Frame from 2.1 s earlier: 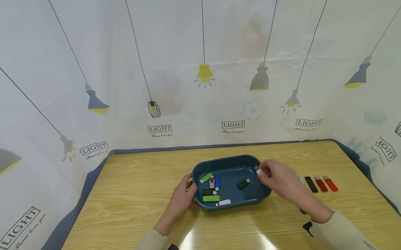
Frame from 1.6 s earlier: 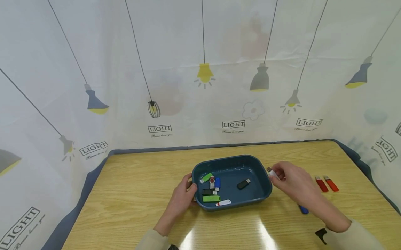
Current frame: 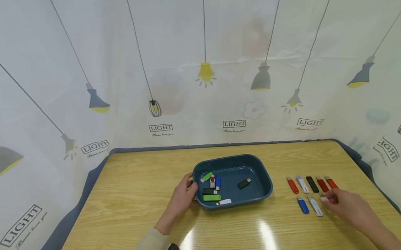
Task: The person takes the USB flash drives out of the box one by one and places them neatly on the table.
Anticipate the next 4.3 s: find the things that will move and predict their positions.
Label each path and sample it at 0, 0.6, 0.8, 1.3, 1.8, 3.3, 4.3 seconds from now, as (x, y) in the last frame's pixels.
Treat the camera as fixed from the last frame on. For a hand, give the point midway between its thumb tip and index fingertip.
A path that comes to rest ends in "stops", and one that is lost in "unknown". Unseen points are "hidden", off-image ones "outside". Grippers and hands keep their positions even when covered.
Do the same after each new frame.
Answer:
right hand: (318, 198) (318, 202) (317, 202) (317, 202) (319, 189) (237, 179) (219, 191)

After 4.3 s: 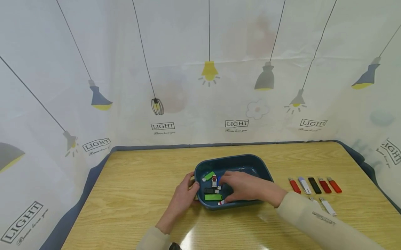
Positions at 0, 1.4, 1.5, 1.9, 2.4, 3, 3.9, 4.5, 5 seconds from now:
white and red USB flash drive: (222, 202) (223, 199) (223, 199) (227, 195) (238, 189) (257, 191) (285, 192) (306, 191) (324, 193)
right hand: (221, 190) (223, 195) (224, 195) (226, 192) (236, 188) (252, 190) (277, 190) (298, 191) (316, 192)

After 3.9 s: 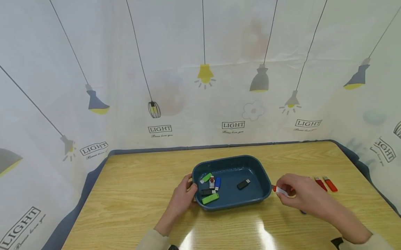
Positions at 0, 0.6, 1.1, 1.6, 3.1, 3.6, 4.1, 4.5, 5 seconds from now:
white and red USB flash drive: (281, 191) (302, 190) (320, 192) (334, 196) hidden hidden (333, 204) stops
right hand: (274, 190) (294, 190) (312, 191) (327, 197) unknown

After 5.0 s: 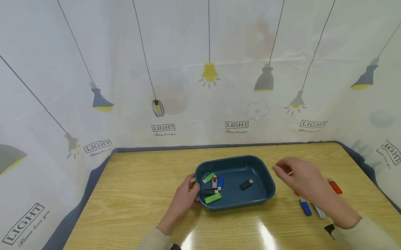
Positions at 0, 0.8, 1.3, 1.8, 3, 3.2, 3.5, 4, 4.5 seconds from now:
black USB flash drive: (246, 185) (246, 185) hidden hidden (241, 175) (241, 175) (243, 172) (255, 169) (273, 172)
right hand: (271, 167) (245, 181) (243, 183) (241, 180) (242, 176) (242, 176) (241, 172) (250, 169) (266, 171)

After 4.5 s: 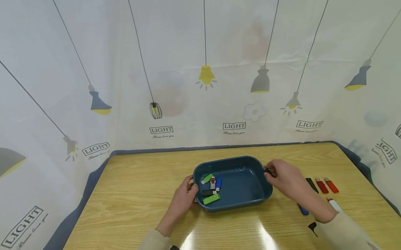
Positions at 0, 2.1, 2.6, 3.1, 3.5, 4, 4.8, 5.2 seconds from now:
black USB flash drive: (270, 172) hidden hidden (346, 205) stops

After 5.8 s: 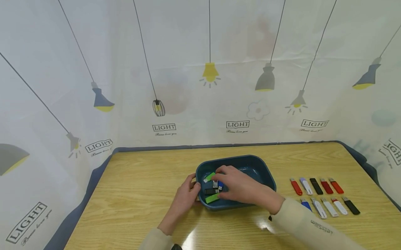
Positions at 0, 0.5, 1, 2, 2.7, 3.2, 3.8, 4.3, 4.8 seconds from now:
green USB flash drive: (212, 199) (212, 199) (210, 199) (209, 199) (215, 192) (228, 186) (256, 179) (282, 181) (306, 202)
right hand: (214, 185) (209, 193) (209, 196) (209, 197) (214, 191) (226, 184) (252, 178) (278, 182) (300, 200)

